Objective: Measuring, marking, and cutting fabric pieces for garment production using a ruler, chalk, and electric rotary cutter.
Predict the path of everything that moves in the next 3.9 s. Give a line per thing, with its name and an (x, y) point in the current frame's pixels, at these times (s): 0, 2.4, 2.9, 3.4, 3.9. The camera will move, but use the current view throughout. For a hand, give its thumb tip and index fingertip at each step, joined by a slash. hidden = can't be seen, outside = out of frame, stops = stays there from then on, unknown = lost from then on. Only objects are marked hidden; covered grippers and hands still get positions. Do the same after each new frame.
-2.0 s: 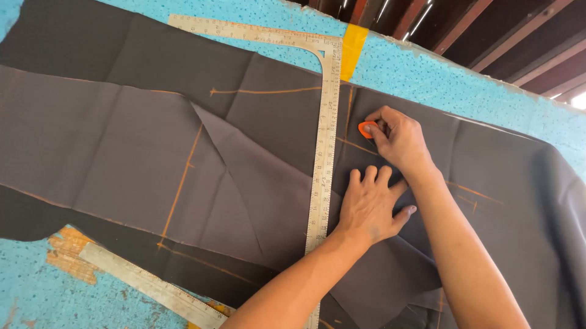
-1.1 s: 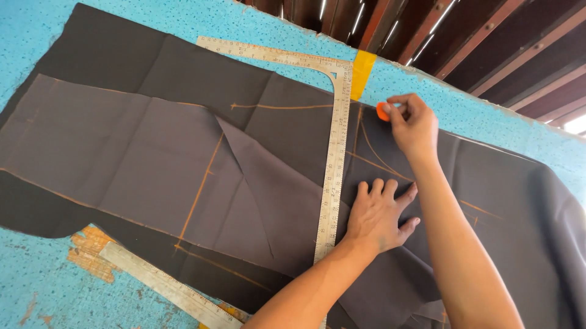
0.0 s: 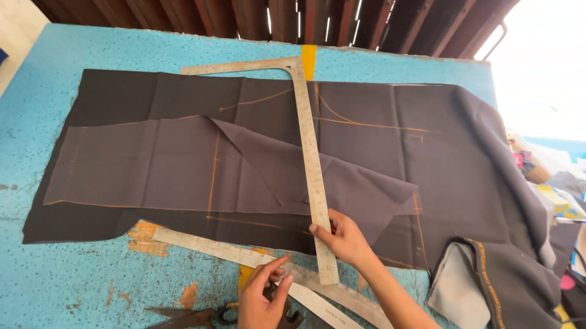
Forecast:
cut gray trouser panel: (233, 172) (233, 172) (244, 170) (241, 172) (246, 169)
left hand: (289, 273)/(288, 256) (270, 190)/(253, 181) (273, 203)/(263, 194) (269, 188)/(264, 186) (287, 138)/(294, 156)
right hand: (311, 224)/(323, 233) (485, 253)/(490, 242) (368, 231)/(372, 226) (367, 234)/(371, 226) (398, 131)/(403, 134)

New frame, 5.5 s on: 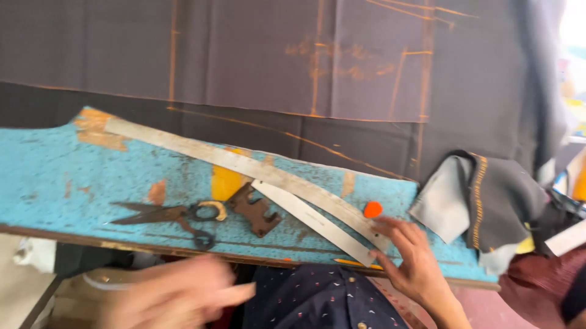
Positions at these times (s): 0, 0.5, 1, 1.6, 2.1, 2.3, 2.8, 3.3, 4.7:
pink and white measuring tape: (236, 293) (300, 201) (389, 75) (308, 135) (316, 131) (316, 132) (333, 138) (349, 132) (350, 130)

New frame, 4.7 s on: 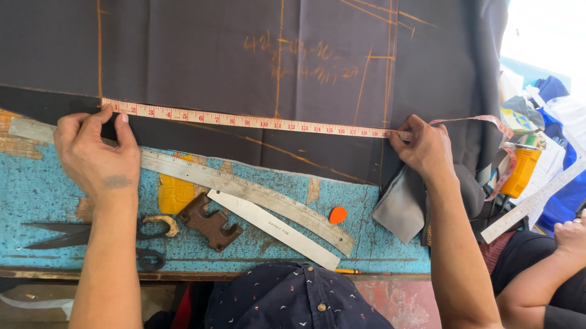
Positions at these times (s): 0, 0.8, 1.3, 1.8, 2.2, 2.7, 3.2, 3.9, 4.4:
orange tailor's chalk: (338, 215) (338, 215) (338, 215) (338, 215) (338, 215) (338, 215) (356, 201) (384, 181) (381, 203)
pink and white measuring tape: (316, 128) (314, 133) (304, 156) (302, 162) (304, 167) (320, 172) (298, 167) (307, 185) (307, 185)
left hand: (116, 117)/(111, 109) (116, 117)/(111, 110) (109, 121)/(106, 116) (123, 124)/(113, 119) (130, 117)/(115, 115) (309, 160)/(314, 153) (347, 192)/(364, 179) (373, 171)/(367, 169) (373, 166)/(370, 158)
right hand: (389, 133)/(403, 137) (400, 146)/(395, 149) (382, 175)/(384, 180) (378, 188)/(380, 186) (381, 185)/(384, 188) (377, 188)/(390, 178) (336, 222)/(339, 209) (386, 183)/(389, 176) (374, 202)/(377, 199)

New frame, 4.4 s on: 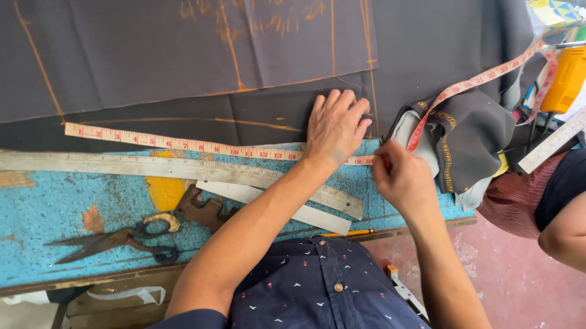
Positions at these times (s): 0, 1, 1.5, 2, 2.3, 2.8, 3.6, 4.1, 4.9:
orange tailor's chalk: (385, 162) (410, 205) hidden hidden hidden hidden hidden (404, 185) (400, 12)
metal L-square ruler: (557, 140) (557, 140) outside (550, 93) (504, 61) (395, 82) (387, 79) (378, 81) (378, 62)
short white curved ruler: (261, 199) (303, 216) (304, 210) (299, 200) (286, 209) stops
left hand: (367, 122)/(361, 115) (285, 216)/(284, 211) (298, 207)/(292, 206) (301, 205)/(299, 194) (332, 174)/(333, 156) (386, 94)/(389, 31) (375, 105)/(386, 39) (371, 111)/(383, 43) (371, 106)/(382, 37)
right hand: (376, 162)/(379, 158) (393, 200)/(396, 199) (535, 143)/(531, 152) outside/(569, 172) (433, 202)/(420, 202) (370, 207)/(363, 207) (365, 212)/(374, 205) (399, 194)/(397, 178) (404, 21)/(408, 6)

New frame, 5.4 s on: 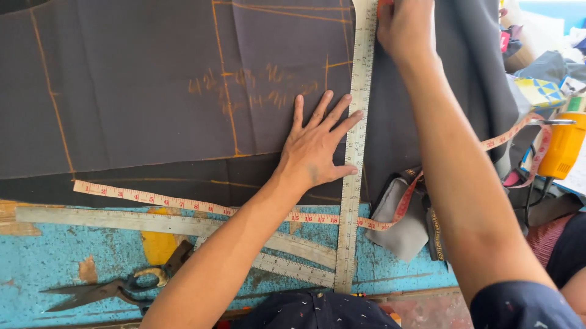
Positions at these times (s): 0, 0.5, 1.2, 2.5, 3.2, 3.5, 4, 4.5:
orange tailor's chalk: (381, 7) (360, 264) hidden hidden hidden hidden (385, 257) (339, 262)
metal L-square ruler: (356, 133) (353, 146) (372, 181) hidden (546, 258) stops
cut gray trouser panel: (137, 78) (137, 78) (137, 78) (127, 92) (108, 85) (95, 86) (103, 71) (95, 99)
left hand: (353, 171)/(361, 112) (354, 173)/(360, 115) (311, 237)/(311, 211) (348, 154)/(336, 136) (196, 104)/(184, 105) (143, 117)/(135, 120) (91, 124)/(85, 128) (97, 181)/(76, 175)
right hand: (391, 30)/(393, 28) (368, 263)/(367, 263) (371, 294)/(379, 308) unknown

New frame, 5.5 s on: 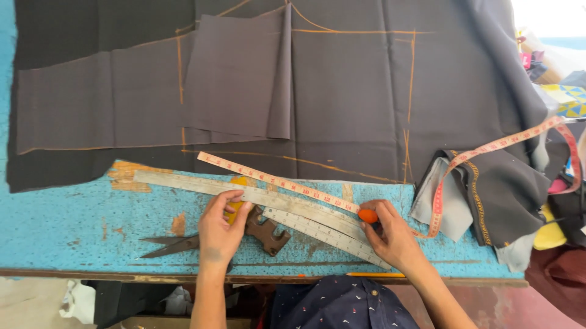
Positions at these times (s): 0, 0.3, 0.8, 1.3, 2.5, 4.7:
orange tailor's chalk: (367, 216) (368, 216) (367, 217) (359, 216) hidden (342, 202)
left hand: (248, 204)/(242, 194) (250, 202)/(247, 192) (252, 198)/(249, 188) (249, 197)/(247, 186) outside (281, 173)/(281, 169)
right hand: (363, 223)/(361, 213) (362, 225)/(361, 213) (359, 225)/(357, 211) (356, 226)/(356, 209) outside outside

